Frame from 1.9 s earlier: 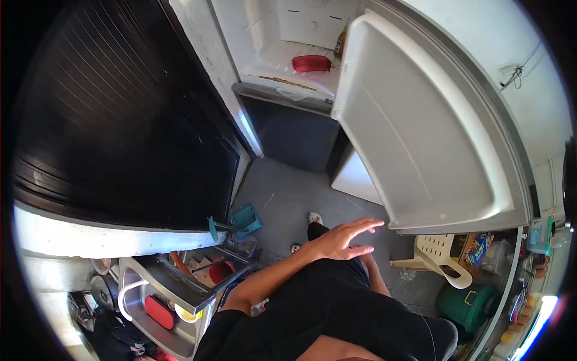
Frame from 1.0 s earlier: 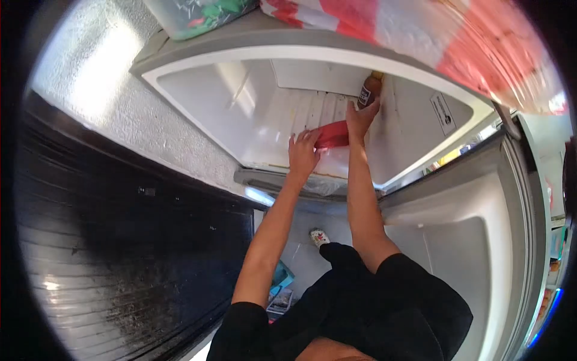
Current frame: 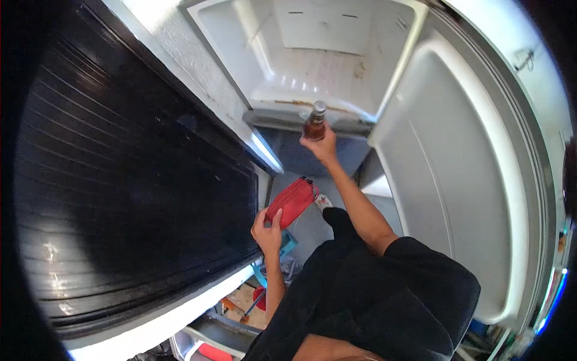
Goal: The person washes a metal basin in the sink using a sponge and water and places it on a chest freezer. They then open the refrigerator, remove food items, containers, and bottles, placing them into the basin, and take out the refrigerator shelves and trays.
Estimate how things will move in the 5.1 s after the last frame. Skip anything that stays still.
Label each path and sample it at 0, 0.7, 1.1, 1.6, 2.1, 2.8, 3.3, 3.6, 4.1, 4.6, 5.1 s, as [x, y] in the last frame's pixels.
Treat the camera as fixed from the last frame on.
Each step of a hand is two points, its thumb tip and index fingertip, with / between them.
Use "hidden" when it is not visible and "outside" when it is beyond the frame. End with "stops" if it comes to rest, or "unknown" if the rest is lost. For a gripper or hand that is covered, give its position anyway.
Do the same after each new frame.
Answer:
red zip pouch: [290, 202] [355, 276] [407, 289] [484, 221] [473, 147] [462, 147] stops
glass beer bottle: [316, 124] [383, 268] [430, 277] [474, 252] [502, 196] [418, 104] [441, 116] stops
upper refrigerator door with blue sticker: [469, 171] [468, 203] [478, 220] [478, 220] [478, 220] [478, 220] [476, 225] [471, 211] [489, 183] [475, 166] [458, 176]
lower refrigerator door: [302, 146] [302, 146] [302, 146] [302, 146] [302, 146] [302, 146] [302, 146] [302, 146] [302, 146] [322, 150] [314, 145]
left hand: [276, 211]/[270, 210] [346, 272]/[339, 263] [400, 287]/[398, 280] [479, 224]/[472, 221] [467, 150]/[471, 143] [419, 279]/[415, 278] [413, 296]/[404, 288] [436, 280]/[432, 275] [423, 272]/[423, 265] [299, 151]/[289, 132] [271, 143]/[270, 118]
right hand: [303, 137]/[315, 123] [384, 277]/[387, 260] [425, 288]/[429, 276] [468, 262]/[470, 253] [499, 210]/[502, 199] [431, 120]/[428, 114] [463, 132]/[463, 124] [484, 205]/[485, 202] unknown

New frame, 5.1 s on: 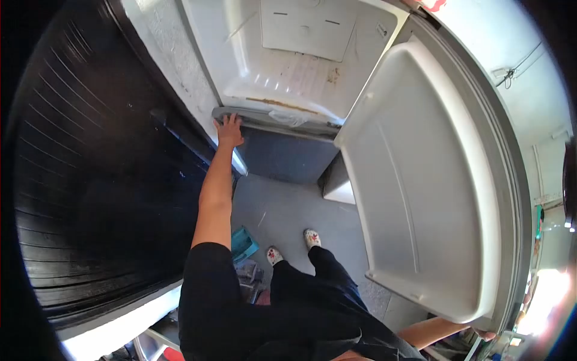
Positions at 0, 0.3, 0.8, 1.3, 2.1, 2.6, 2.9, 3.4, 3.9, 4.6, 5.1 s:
upper refrigerator door with blue sticker: [428, 180] [416, 193] [322, 215] [244, 159] [299, 86] stops
lower refrigerator door: [281, 147] [268, 159] [235, 220] [225, 237] [295, 199] [322, 171] [324, 161] [311, 169] [306, 192] [348, 144] [352, 138]
plastic bag bundle with green contents: hidden hidden [285, 162] [285, 162] [285, 162] [308, 151] [303, 156] [290, 149] [324, 157] [433, 138] [441, 126]
left hand: [238, 141]/[239, 116] [237, 156]/[237, 132] [235, 224]/[240, 206] [208, 213]/[219, 203] [259, 216]/[256, 221] [293, 180]/[300, 152] [302, 170]/[305, 154] [294, 156]/[289, 148] [325, 157]/[322, 142] [431, 143]/[434, 129] [439, 130]/[436, 101]
right hand: [485, 323]/[515, 300] outside/[500, 351] [188, 328]/outside [125, 197]/[70, 214] [289, 203]/[292, 197] [307, 206]/[297, 192] [309, 203]/[296, 189] [308, 200]/[295, 189] [305, 200]/[300, 184] [312, 183]/[303, 170] [325, 182]/[316, 168]

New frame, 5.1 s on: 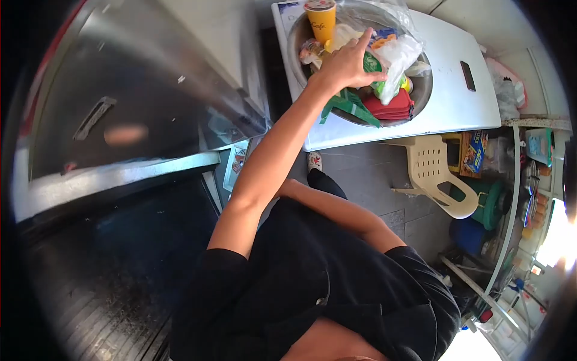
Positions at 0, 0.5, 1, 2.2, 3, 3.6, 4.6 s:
lower refrigerator door: [248, 162] [254, 166] [254, 173] [239, 203] [246, 202] [249, 210] [280, 233]
small clear food packet: [238, 162] [238, 162] [238, 162] [222, 172] [352, 55] [330, 52] [330, 52]
left hand: [384, 81]/[368, 31] [337, 84]/[340, 80] [298, 157]/[297, 138] [215, 180]/[210, 179] [345, 66]/[342, 62] [255, 224]/[250, 222] [296, 280]/[288, 277]
right hand: [254, 203]/[242, 187] [250, 201]/[238, 190] [249, 200]/[239, 192] [249, 201]/[237, 202] [303, 190]/[294, 185] [322, 186]/[322, 185] [279, 236]/[279, 222]

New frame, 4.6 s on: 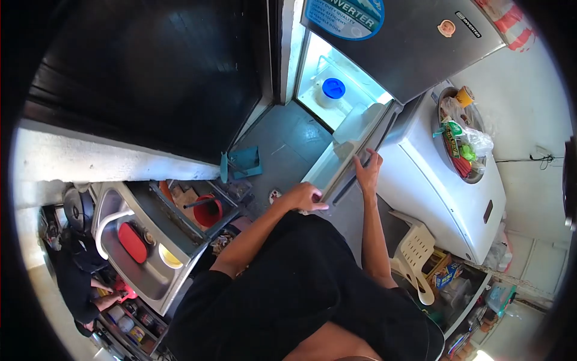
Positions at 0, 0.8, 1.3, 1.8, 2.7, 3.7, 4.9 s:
lower refrigerator door: [356, 158] [354, 153] [360, 147] [365, 149] [387, 164] [441, 197] [400, 165]
plastic tub with blue lid: [331, 92] [331, 92] [331, 92] [330, 95] [312, 147] [482, 217] [484, 195]
left hand: [327, 206]/[314, 201] [305, 148]/[305, 151] [326, 98]/[318, 97] [328, 99]/[318, 99] [292, 149]/[286, 134] [489, 208]/[488, 196] [342, 142]/[334, 142]
right hand: [354, 159]/[367, 150] [373, 157]/[395, 147] [378, 168]/[405, 165] [379, 167]/[406, 165] [384, 163]/[400, 156] [466, 223]/[472, 221] [372, 191]/[385, 185]

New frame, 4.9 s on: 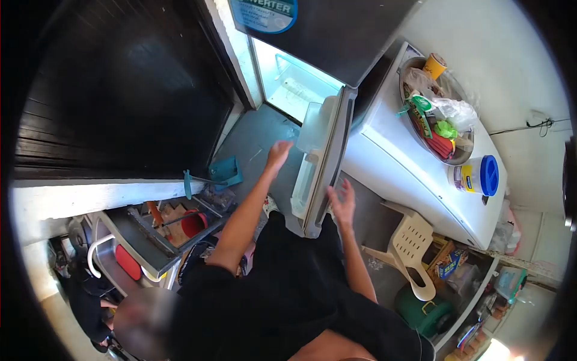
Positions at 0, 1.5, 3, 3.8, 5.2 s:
lower refrigerator door: [329, 162] [282, 197] [281, 157] [305, 129] [314, 138]
clear plastic door bin: [313, 126] [136, 302] hidden hidden hidden
glass refrigerator shelf: [302, 74] [302, 74] [302, 74] [302, 74] [282, 91]
left hand: [291, 143]/[286, 143] [147, 310]/[149, 308] [214, 280]/[212, 279] [301, 84]/[300, 88] [280, 97]/[283, 94]
right hand: [329, 191]/[346, 182] [309, 190]/[339, 175] [317, 173]/[343, 156] [326, 157]/[354, 150] [348, 165]/[368, 155]

